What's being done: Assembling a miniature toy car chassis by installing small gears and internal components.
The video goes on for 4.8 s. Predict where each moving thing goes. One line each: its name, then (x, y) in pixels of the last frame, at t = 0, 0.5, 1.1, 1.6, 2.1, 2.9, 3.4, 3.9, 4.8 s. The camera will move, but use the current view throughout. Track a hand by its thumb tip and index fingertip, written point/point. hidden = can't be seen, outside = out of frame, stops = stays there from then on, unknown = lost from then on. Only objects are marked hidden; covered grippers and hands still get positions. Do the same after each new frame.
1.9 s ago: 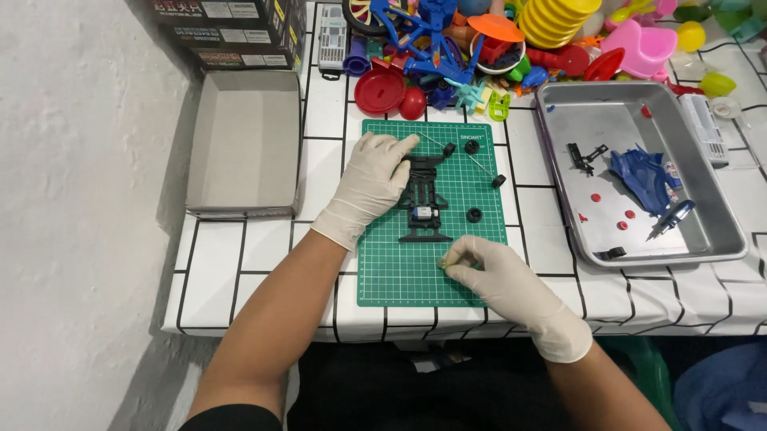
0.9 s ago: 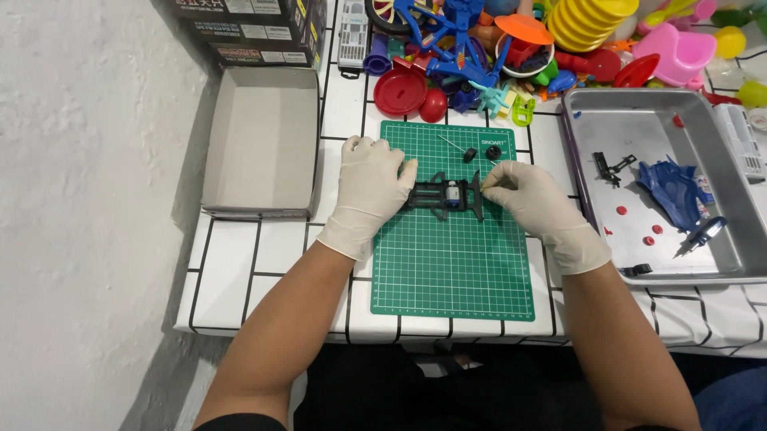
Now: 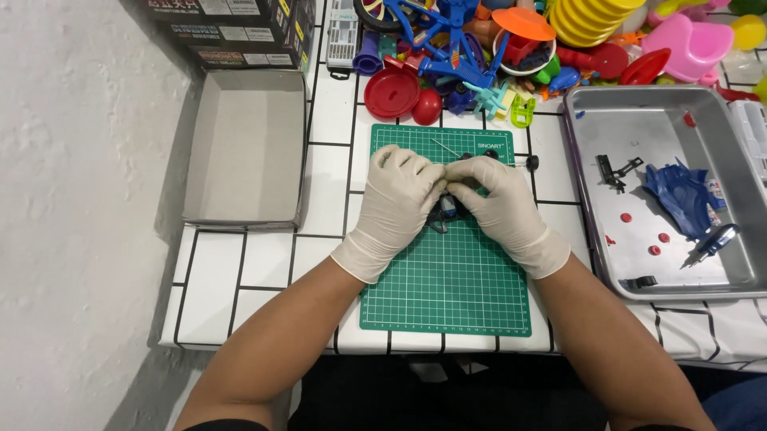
metal axle with black wheel: (460, 156) (459, 154) (498, 181) (489, 251) (483, 245) (473, 233) stops
left hand: (447, 176)/(441, 173) (427, 171)/(419, 174) (414, 184)/(410, 189) (430, 181)/(427, 188) (444, 188)/(435, 193) (452, 180)/(444, 186) (451, 184)/(446, 191) stops
right hand: (443, 187)/(440, 172) (467, 159)/(461, 147) (496, 190)/(495, 171) (489, 261)/(489, 248) (482, 256)/(482, 243) (471, 244)/(475, 233) (472, 242)/(475, 228) stops

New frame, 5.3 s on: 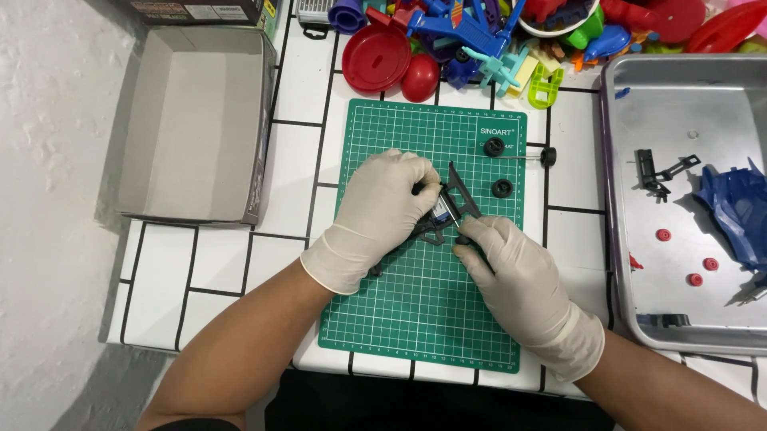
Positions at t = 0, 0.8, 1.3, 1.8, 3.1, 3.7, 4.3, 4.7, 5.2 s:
black toy car chassis: (429, 224) (432, 217) (425, 195) (394, 166) (414, 169) (422, 169) (421, 177) (403, 201) (434, 152)
small yellow-green gear: hidden (439, 179) (425, 153) (387, 127) (399, 130) (411, 134) (410, 135) (419, 166) (467, 126)
metal axle with black wheel: (461, 237) (480, 213) (482, 190) (445, 128) (464, 129) (463, 134) (462, 136) (468, 155) (476, 178)
left hand: (437, 187)/(428, 195) (437, 176)/(437, 183) (418, 146)/(427, 127) (385, 117)/(382, 96) (401, 129)/(391, 113) (405, 131)/(393, 92) (411, 139)/(406, 110) (414, 170)/(415, 123) (353, 100)/(380, 84)
right hand: (461, 243)/(463, 228) (481, 224)/(483, 203) (479, 201)/(487, 176) (449, 134)/(455, 113) (465, 141)/(473, 110) (465, 139)/(477, 106) (464, 143)/(476, 127) (461, 144)/(456, 137) (492, 128)/(497, 124)

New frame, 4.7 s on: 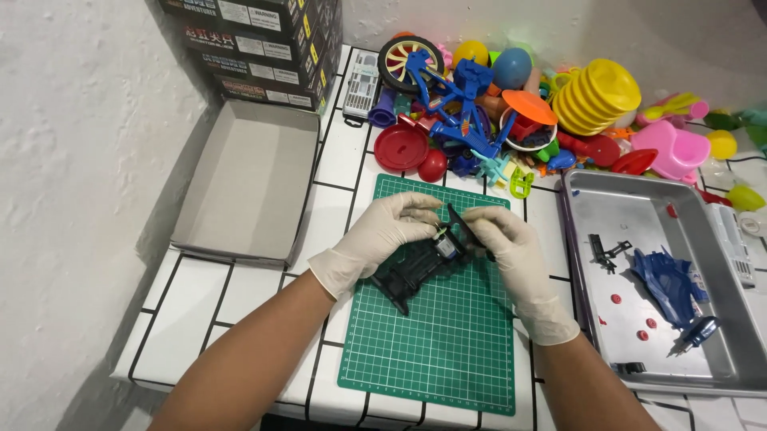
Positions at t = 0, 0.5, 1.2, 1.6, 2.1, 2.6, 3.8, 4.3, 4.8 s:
black toy car chassis: (424, 260) (450, 224) (437, 176) (418, 171) (419, 176) (422, 184) (430, 188) (433, 189) (436, 190)
small yellow-green gear: (440, 233) (477, 208) (469, 199) (443, 192) (440, 205) (439, 213) (442, 223) stops
metal axle with black wheel: (478, 229) (482, 247) hidden hidden hidden hidden hidden hidden hidden
small black wheel: (496, 255) (496, 255) (496, 255) (496, 255) (501, 245) (487, 245) (457, 225) stops
left hand: (439, 235)/(438, 201) (396, 179)/(414, 170) (460, 223)/(447, 173) (419, 202)/(429, 171) (417, 192)/(426, 166) (427, 198)/(427, 169) (432, 200)/(431, 176) stops
right hand: (474, 220)/(469, 214) (495, 211)/(500, 209) (471, 222)/(474, 219) (496, 221)/(490, 213) (490, 252)/(494, 239) (488, 253)/(485, 231) (459, 232)/(458, 208) stops

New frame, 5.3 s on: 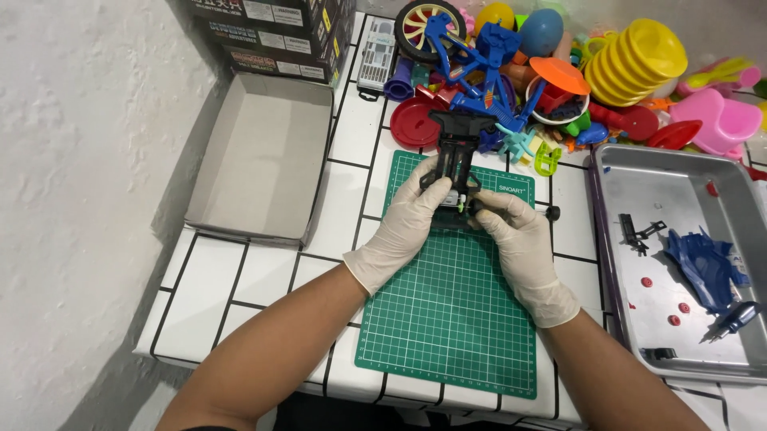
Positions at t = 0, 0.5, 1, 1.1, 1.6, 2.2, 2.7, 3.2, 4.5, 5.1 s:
black toy car chassis: (455, 165) (454, 166) (458, 166) (459, 163) (444, 183) stops
left hand: (455, 178)/(456, 154) (455, 181)/(456, 156) (461, 180)/(459, 159) (467, 177)/(465, 158) (455, 174)/(448, 170) (455, 172)/(449, 170) (457, 171)/(451, 170) stops
right hand: (477, 212)/(479, 191) (471, 214)/(476, 194) (478, 211)/(483, 191) (479, 208)/(484, 188) (502, 198)/(472, 220) (491, 221)/(497, 177) (480, 215)/(492, 181) (484, 208)/(480, 200) (490, 214)/(491, 187) (494, 223)/(491, 192)

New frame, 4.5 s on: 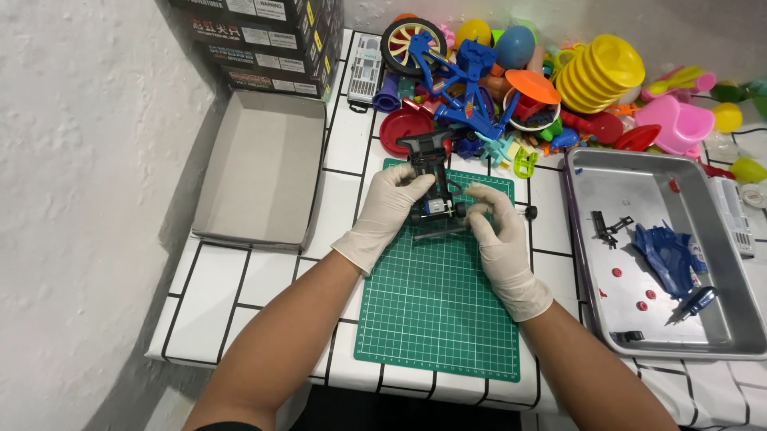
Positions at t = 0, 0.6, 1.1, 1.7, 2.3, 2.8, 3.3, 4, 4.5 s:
right hand: (472, 214)/(473, 190) (477, 223)/(472, 195) (481, 221)/(471, 198) (481, 219)/(466, 205) (471, 218)/(460, 203) (480, 207)/(468, 211) (478, 220)/(471, 202) (478, 214)/(466, 202) (473, 211)/(463, 203)

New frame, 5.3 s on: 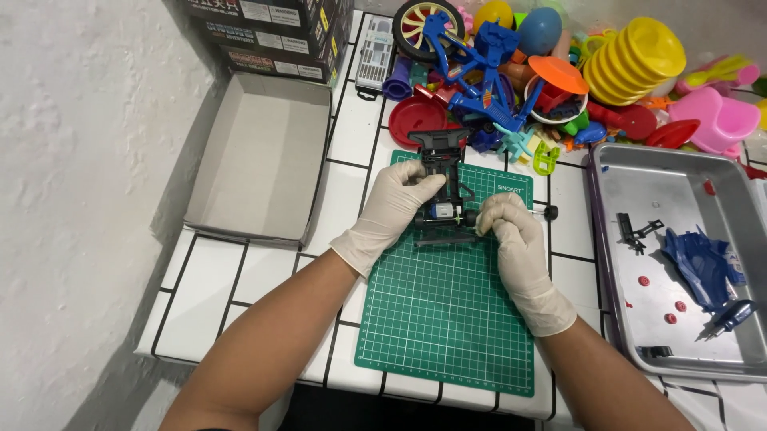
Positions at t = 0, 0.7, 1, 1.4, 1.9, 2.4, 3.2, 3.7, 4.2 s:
black toy car chassis: (445, 187) (442, 187) (443, 187) (445, 190) (445, 189) (446, 191) (466, 228) stops
small yellow-green gear: (459, 215) (458, 214) (458, 215) (459, 217) (459, 217) (459, 219) (469, 260) stops
metal axle with black wheel: (549, 213) (549, 213) (549, 213) (550, 227) (544, 243) (544, 243) hidden hidden hidden
small black wheel: (471, 217) (469, 217) (469, 218) (470, 220) (469, 218) (469, 220) (479, 264) (481, 264) (477, 269)
left hand: (457, 173)/(449, 180) (456, 172)/(447, 180) (455, 175)/(445, 181) (457, 177)/(449, 183) (457, 178)/(449, 185) (460, 178)/(450, 186) (474, 222)/(466, 192) (479, 215)/(472, 198) (467, 202)/(463, 202)
right hand: (494, 221)/(479, 230) (487, 211)/(473, 228) (480, 213)/(475, 225) (478, 217)/(472, 217) (471, 218)/(467, 217) (470, 218)/(468, 218) (492, 208)/(508, 169) (495, 207)/(507, 173) (491, 211)/(504, 176)

